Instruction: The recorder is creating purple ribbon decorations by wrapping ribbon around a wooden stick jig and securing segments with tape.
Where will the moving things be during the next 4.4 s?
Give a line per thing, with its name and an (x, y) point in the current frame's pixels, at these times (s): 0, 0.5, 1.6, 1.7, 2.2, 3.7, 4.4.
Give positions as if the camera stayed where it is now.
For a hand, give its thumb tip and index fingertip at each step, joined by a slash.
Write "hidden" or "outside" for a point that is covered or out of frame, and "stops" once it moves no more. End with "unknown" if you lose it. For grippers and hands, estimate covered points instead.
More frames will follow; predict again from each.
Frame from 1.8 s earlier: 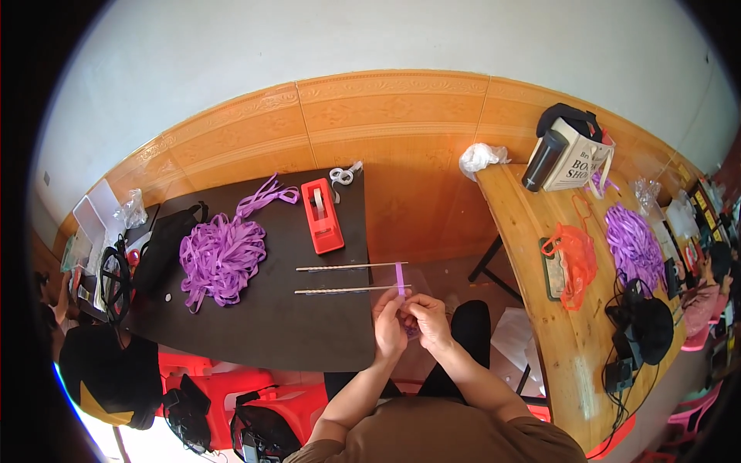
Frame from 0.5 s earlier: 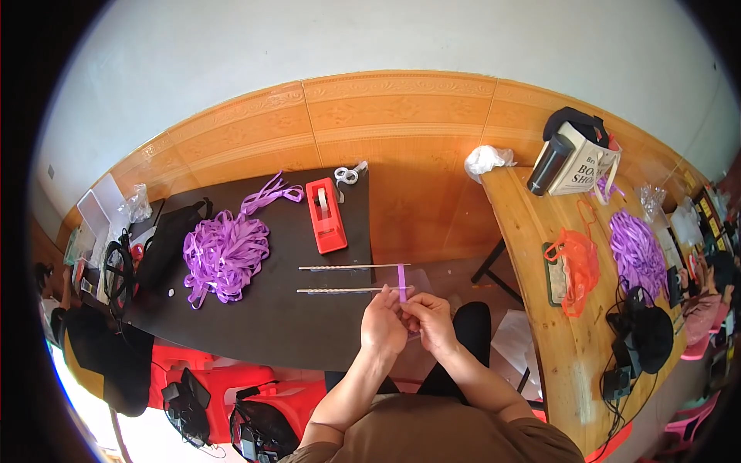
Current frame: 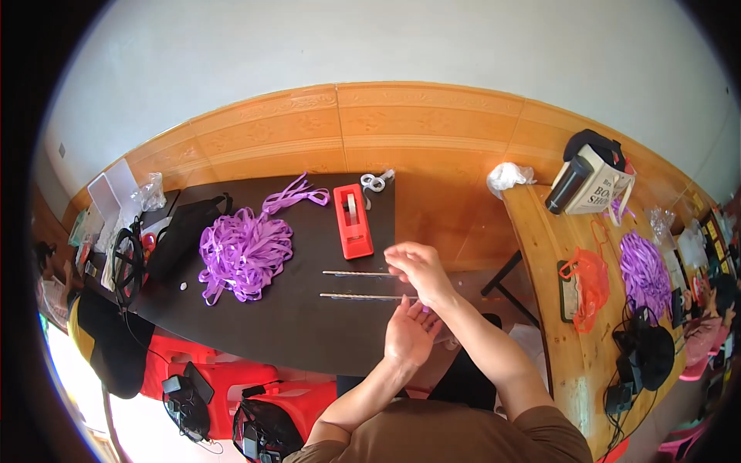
purple ribbon: (425, 308) (403, 301) (425, 294) stops
piece of clear tape: hidden (357, 218) (385, 250) (401, 253) (426, 279) hidden hidden
left hand: (403, 299)/(429, 296) (408, 297)/(434, 294) (403, 296)/(432, 296) (405, 295)/(434, 296) (408, 293)/(424, 299) (411, 286)/(420, 287) (417, 285)/(421, 289)
right hand: (390, 255)/(387, 256) (356, 223)/(360, 232) (386, 256)/(387, 258) (407, 256)/(408, 258) (432, 288)/(437, 287) stops

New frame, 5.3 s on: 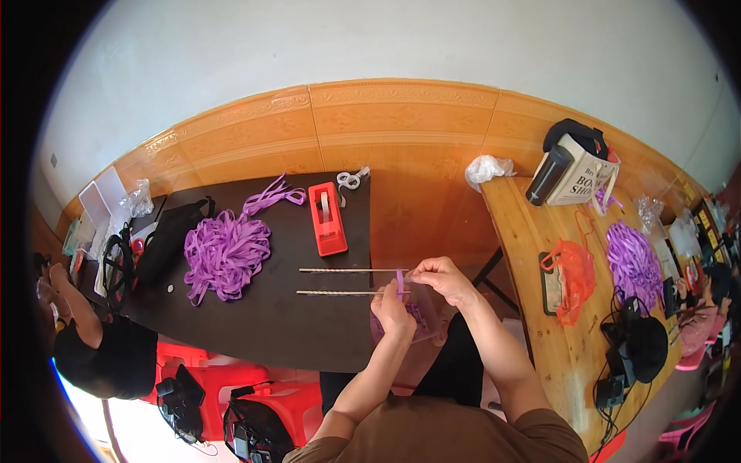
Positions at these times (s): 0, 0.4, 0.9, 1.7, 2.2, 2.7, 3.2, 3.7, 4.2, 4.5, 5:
left hand: (393, 281)/(394, 286) (398, 287)/(397, 286) (401, 288)/(400, 297) (402, 289)/(401, 296) (405, 288)/(403, 293) (404, 288)/(402, 294) (402, 287)/(401, 286) (400, 291)/(399, 289) (406, 294)/(405, 298) (448, 367)/(452, 365) (245, 256)/(239, 241)
right hand: (414, 278)/(413, 279) (410, 281)/(407, 283) (400, 283)/(395, 285) (393, 281)/(387, 280) (392, 279)/(393, 279) (397, 286)/(398, 285) (401, 279)/(401, 282) (412, 272)/(402, 253) (415, 273)/(407, 265) (406, 278)/(408, 268) (432, 293)/(431, 286)

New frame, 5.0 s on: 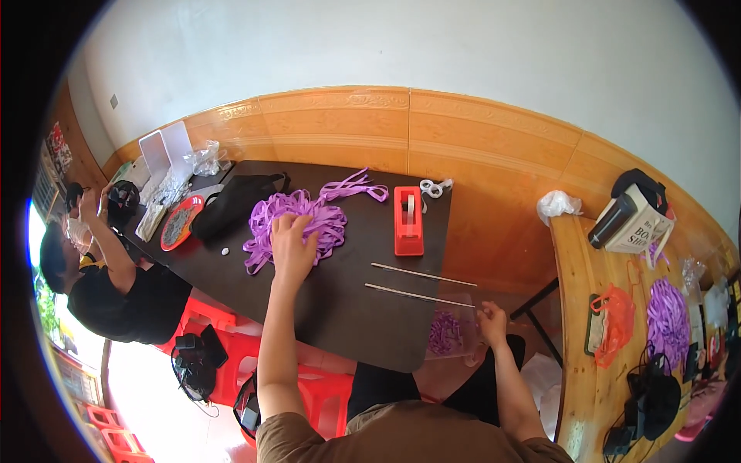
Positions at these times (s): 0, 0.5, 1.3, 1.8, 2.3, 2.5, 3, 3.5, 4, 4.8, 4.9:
purple ribbon: hidden (325, 201) (463, 285) (483, 336) (474, 302) (471, 299) (464, 299) (465, 296) (457, 302) (452, 331) (450, 328)
left hand: (317, 240)/(315, 224) (332, 187)/(335, 187) (427, 291)/(432, 282) (474, 332)/(489, 334) (471, 313)/(476, 311) (473, 313)/(477, 314) (461, 311)/(463, 307) (459, 311)/(463, 310) (458, 309)/(457, 298) (458, 311)/(459, 313) (456, 318)/(457, 319)
right hand: (482, 312)/(483, 306) (501, 306)/(502, 300) (487, 301)/(487, 291) (493, 318)/(491, 320) (476, 283)/(476, 287) (469, 280)/(471, 284) (464, 280)/(468, 285) (459, 275)/(469, 281) (452, 312)/(451, 317) (447, 364)/(443, 362) (443, 364)/(442, 363)

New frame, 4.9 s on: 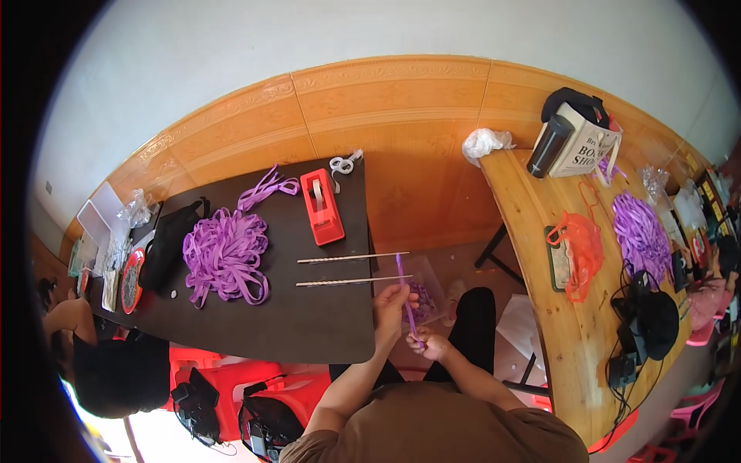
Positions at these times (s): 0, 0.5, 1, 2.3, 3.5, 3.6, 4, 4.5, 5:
purple ribbon: (406, 299) (406, 295) (405, 297) (407, 310) (409, 309) (409, 308) (410, 306) (411, 307) (424, 306)
left hand: (405, 288)/(408, 288) (412, 320)/(411, 314) (412, 344)/(409, 341) (400, 280)/(403, 280) (404, 277)/(400, 268) (401, 275)/(399, 270) (401, 271)/(402, 272) (400, 288)/(402, 290) (413, 305)/(415, 308)
right hand: (414, 335)/(412, 334) (413, 342)/(412, 335) (412, 345)/(411, 342) (410, 375)/(409, 367) (405, 381)/(406, 370) (405, 377)/(407, 367) (404, 360)/(413, 354) (405, 360)/(408, 352) (428, 308)/(426, 286)

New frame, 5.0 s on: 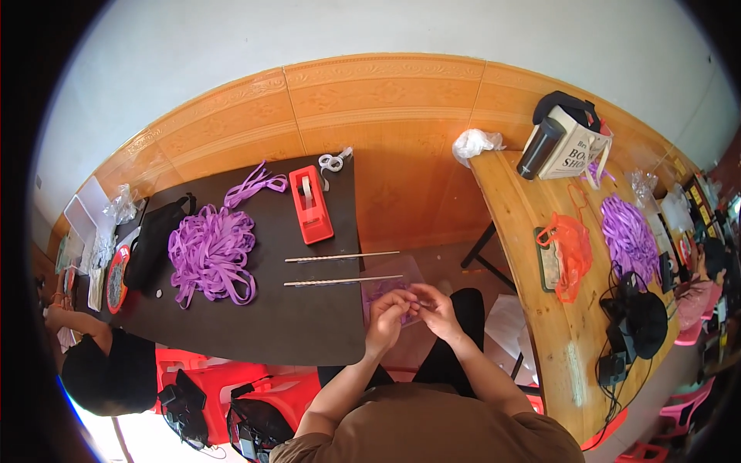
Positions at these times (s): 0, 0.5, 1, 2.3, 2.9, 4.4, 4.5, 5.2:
purple ribbon: (413, 308) (416, 304) (419, 320) (401, 266) (390, 266) (392, 297) (392, 296) (388, 301)
left hand: (402, 306)/(405, 309) (411, 307)/(413, 302) (417, 311)/(420, 309) (401, 274)/(405, 268) (394, 273)/(396, 268) (392, 310)/(398, 313) (394, 314)/(398, 316) (391, 348)/(389, 347)
right hand: (417, 309)/(415, 288) (425, 301)/(421, 297) (427, 307)/(427, 305) (407, 247)/(402, 243) (388, 258)/(385, 250) (402, 340)/(401, 340) (401, 340)/(400, 340) (393, 328)/(394, 328)

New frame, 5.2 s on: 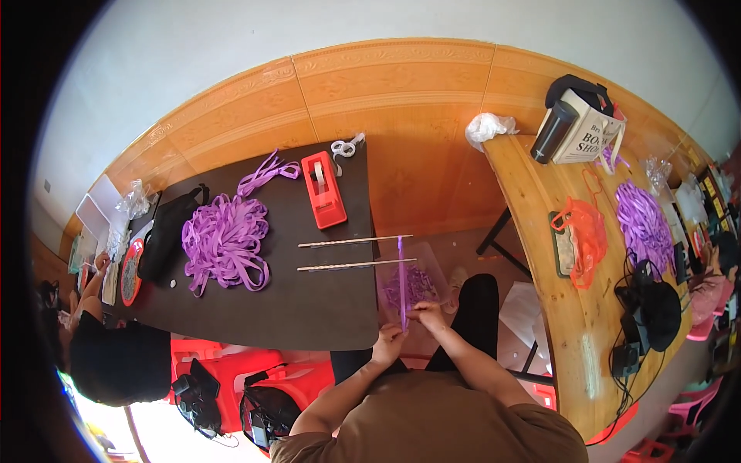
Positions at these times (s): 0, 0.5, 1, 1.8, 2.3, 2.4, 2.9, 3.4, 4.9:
purple ribbon: (403, 287) (406, 284) (406, 285) (407, 295) (408, 287) (409, 282) (405, 272) (398, 236) (401, 252)
left hand: (405, 334)/(403, 333) (409, 332)/(407, 325) (411, 326)/(408, 324) (410, 299)/(418, 295) (411, 305)/(424, 305) (412, 306)/(425, 308) (402, 318)/(414, 293) (405, 264)/(408, 256) (400, 242)/(404, 239)
right hand: (407, 315)/(409, 314) (407, 326)/(407, 325) (408, 337)/(408, 334) (414, 358)/(412, 358) (414, 290)/(407, 276) (411, 293)/(406, 276) (412, 236)/(405, 237) (404, 217)/(401, 223) (403, 240)/(396, 234)

